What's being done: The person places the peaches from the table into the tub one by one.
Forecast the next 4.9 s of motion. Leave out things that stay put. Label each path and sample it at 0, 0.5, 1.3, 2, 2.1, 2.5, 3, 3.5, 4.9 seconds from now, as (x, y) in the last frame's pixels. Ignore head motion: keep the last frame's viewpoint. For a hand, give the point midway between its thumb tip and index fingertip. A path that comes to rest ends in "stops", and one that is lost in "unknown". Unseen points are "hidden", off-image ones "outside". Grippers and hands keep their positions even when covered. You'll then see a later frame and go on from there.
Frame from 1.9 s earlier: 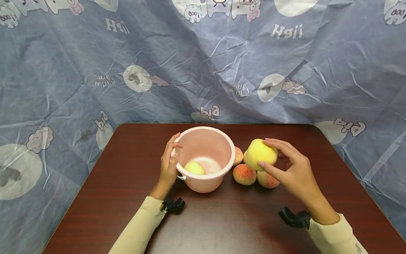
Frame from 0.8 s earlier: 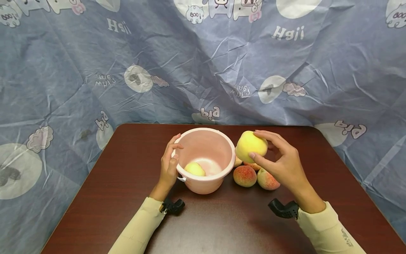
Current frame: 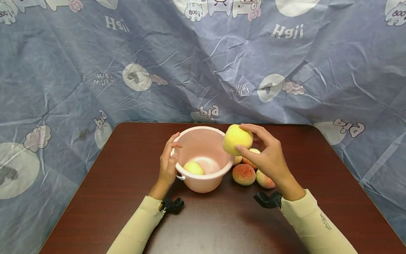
yellow peach: (238, 140) (229, 139) (218, 139) (212, 140) (212, 140) (211, 141) (209, 143) (208, 145) (206, 152)
right hand: (244, 138) (235, 137) (223, 136) (217, 137) (216, 137) (214, 138) (213, 141) (211, 144) (208, 151)

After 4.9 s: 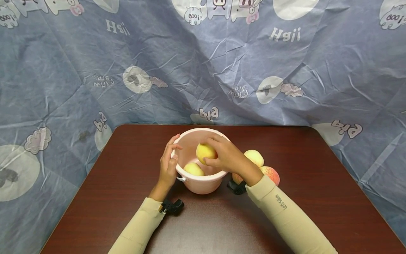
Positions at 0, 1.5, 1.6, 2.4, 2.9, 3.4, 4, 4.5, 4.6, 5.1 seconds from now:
yellow peach: (206, 153) (208, 163) stops

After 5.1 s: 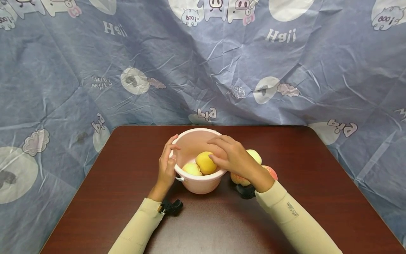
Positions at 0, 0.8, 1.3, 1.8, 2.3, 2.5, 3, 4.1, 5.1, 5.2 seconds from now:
right hand: (213, 151) (223, 152) (231, 153) (238, 154) (245, 156) (248, 158) (252, 161) (260, 164) (265, 166) (265, 166)

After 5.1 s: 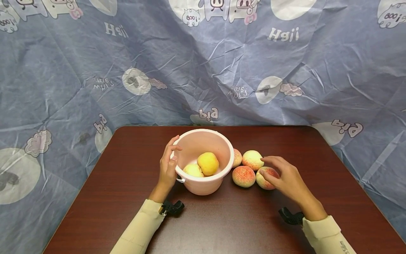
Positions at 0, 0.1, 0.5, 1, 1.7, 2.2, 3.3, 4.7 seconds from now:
right hand: (267, 167) (267, 167) (268, 169) (269, 170) (269, 173) stops

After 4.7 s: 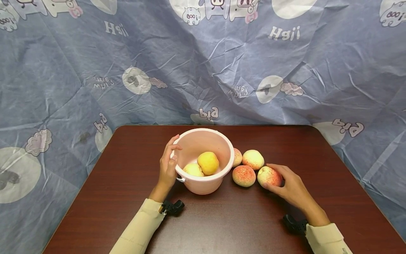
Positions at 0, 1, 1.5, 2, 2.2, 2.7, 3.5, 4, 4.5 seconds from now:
red and cream peach: (270, 177) (271, 171) (269, 168) (267, 165) (266, 163) (265, 160) (260, 155) (254, 150) (249, 146)
right hand: (270, 175) (273, 169) (270, 167) (268, 163) (268, 161) (267, 157) (262, 152) (257, 147) (252, 144)

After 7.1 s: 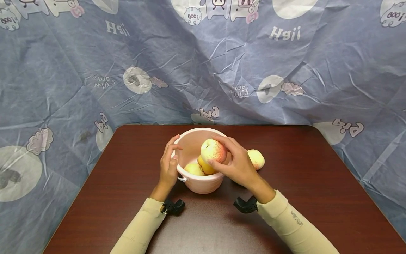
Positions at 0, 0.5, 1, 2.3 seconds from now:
red and cream peach: (214, 152) (212, 154) (211, 157) (212, 169)
right hand: (216, 150) (213, 152) (212, 155) (210, 157)

